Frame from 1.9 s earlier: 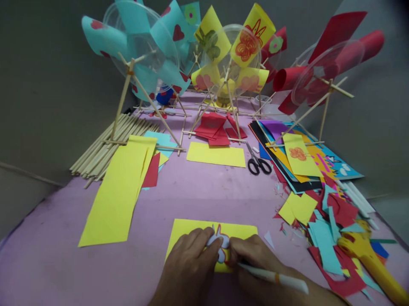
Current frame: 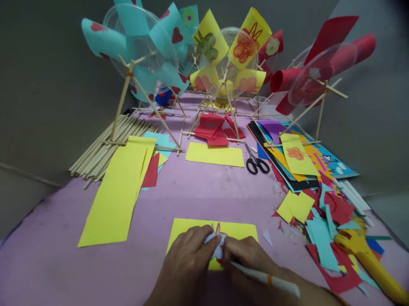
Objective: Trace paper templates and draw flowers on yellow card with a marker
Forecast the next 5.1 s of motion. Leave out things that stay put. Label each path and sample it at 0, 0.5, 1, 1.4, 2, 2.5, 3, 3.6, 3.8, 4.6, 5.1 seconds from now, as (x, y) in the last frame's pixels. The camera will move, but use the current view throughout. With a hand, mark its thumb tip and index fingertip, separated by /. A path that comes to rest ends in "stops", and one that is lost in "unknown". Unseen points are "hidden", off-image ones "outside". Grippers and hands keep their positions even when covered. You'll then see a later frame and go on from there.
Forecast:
white marker with red tip: (259, 276) (258, 275) (258, 276) (261, 283) (259, 285) (257, 282) (258, 279) (263, 255) (261, 260) (257, 262) (250, 237)
left hand: (212, 245)/(223, 241) (212, 246)/(222, 241) (212, 248)/(222, 240) (215, 249)/(224, 242) (215, 252)/(224, 241) (215, 249)/(224, 244) (215, 248)/(223, 242) (209, 246)/(223, 240) (210, 247)/(223, 240) (219, 270)/(224, 248) (226, 264)/(221, 245)
right hand: (233, 267)/(235, 271) (230, 263)/(233, 268) (226, 260)/(228, 268) (218, 263)/(220, 276) (215, 261)/(215, 271) (218, 263)/(220, 274) (228, 261)/(230, 271) (233, 233)/(233, 235) (231, 241)/(226, 248) (228, 243)/(225, 250) (221, 228)/(226, 233)

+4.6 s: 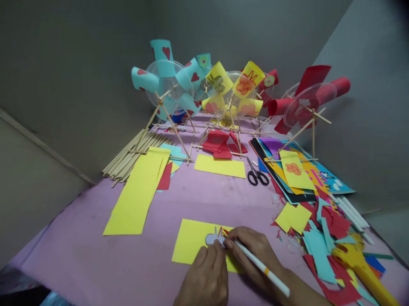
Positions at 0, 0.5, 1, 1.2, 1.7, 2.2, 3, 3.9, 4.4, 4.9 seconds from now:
white marker with red tip: (254, 260) (249, 237) (247, 256) (247, 254) (245, 251) (250, 249) (247, 248) stops
right hand: (229, 241)/(226, 248) (223, 228)/(228, 233) (225, 246)/(229, 250) (227, 242)/(230, 249) (225, 237)/(226, 244) (227, 235)/(230, 241) (226, 235)/(228, 241) (225, 236)/(228, 240) (225, 236)/(227, 240) (226, 239)/(229, 242)

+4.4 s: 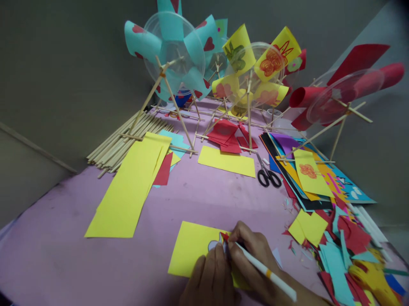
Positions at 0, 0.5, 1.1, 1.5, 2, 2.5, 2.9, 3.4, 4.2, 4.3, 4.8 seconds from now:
white marker with red tip: (256, 263) (258, 265) (259, 270) (261, 271) (262, 272) (260, 269) (260, 269) (258, 267) (256, 264) (256, 264) (259, 264)
right hand: (232, 245)/(234, 250) (233, 249)/(237, 254) (234, 257)/(238, 260) (235, 258)/(241, 261) (237, 256)/(241, 261) (233, 250)/(236, 257) (233, 253)/(237, 259) (232, 252)/(235, 258) (230, 245)/(234, 251) stops

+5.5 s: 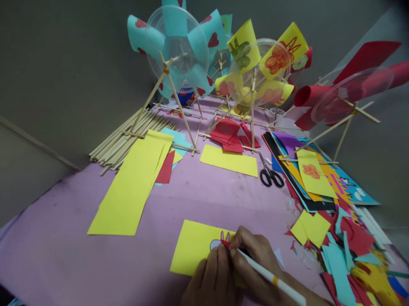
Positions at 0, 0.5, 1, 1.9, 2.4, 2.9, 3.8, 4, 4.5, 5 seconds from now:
white marker with red tip: (261, 270) (259, 269) (257, 268) (252, 265) (251, 265) (250, 263) (249, 257) (262, 243) (280, 244) (276, 293)
left hand: (233, 279)/(230, 253) (233, 280)/(230, 254) (233, 282)/(230, 256) (231, 289)/(231, 256) (231, 288)/(230, 256) (232, 289)/(229, 259) (235, 286)/(230, 259) (236, 283)/(228, 257) (220, 264)/(230, 260) (218, 243)/(222, 254)
right hand: (234, 254)/(239, 258) (232, 254)/(237, 258) (230, 252)/(234, 256) (225, 252)/(230, 257) (225, 254)/(229, 259) (224, 255)/(227, 260) (224, 257)/(228, 260) (230, 241)/(237, 243) (247, 229)/(255, 233) (244, 275)/(247, 285)

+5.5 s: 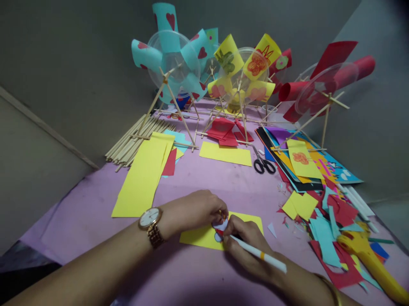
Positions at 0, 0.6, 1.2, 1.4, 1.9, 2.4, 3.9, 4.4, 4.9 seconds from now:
right hand: (229, 241)/(229, 245) (222, 236)/(223, 240) (224, 237)/(223, 242) (226, 238)/(224, 243) (228, 239)/(228, 244) (229, 240)/(231, 244) (226, 236)/(231, 242) (222, 237)/(225, 241) (225, 239)/(225, 242)

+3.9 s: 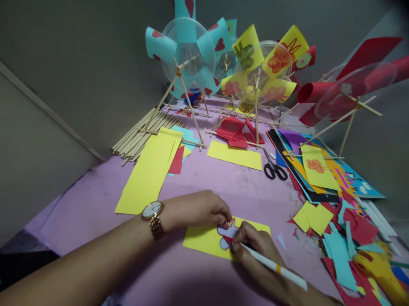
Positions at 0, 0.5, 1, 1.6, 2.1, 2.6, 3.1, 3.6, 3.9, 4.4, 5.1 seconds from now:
white marker with red tip: (265, 261) (255, 258) (255, 260) (263, 260) (264, 260) (263, 260) (263, 261) (270, 259) (267, 263) (264, 264) (261, 266)
left hand: (223, 222)/(232, 230) (223, 221)/(234, 230) (223, 222)/(232, 230) (223, 222)/(231, 229) (223, 222)/(232, 228) (220, 225)/(232, 229) (229, 234)/(231, 244) (225, 230)/(229, 242) (226, 227)/(229, 243) (225, 228)/(227, 243) (225, 230)/(228, 245)

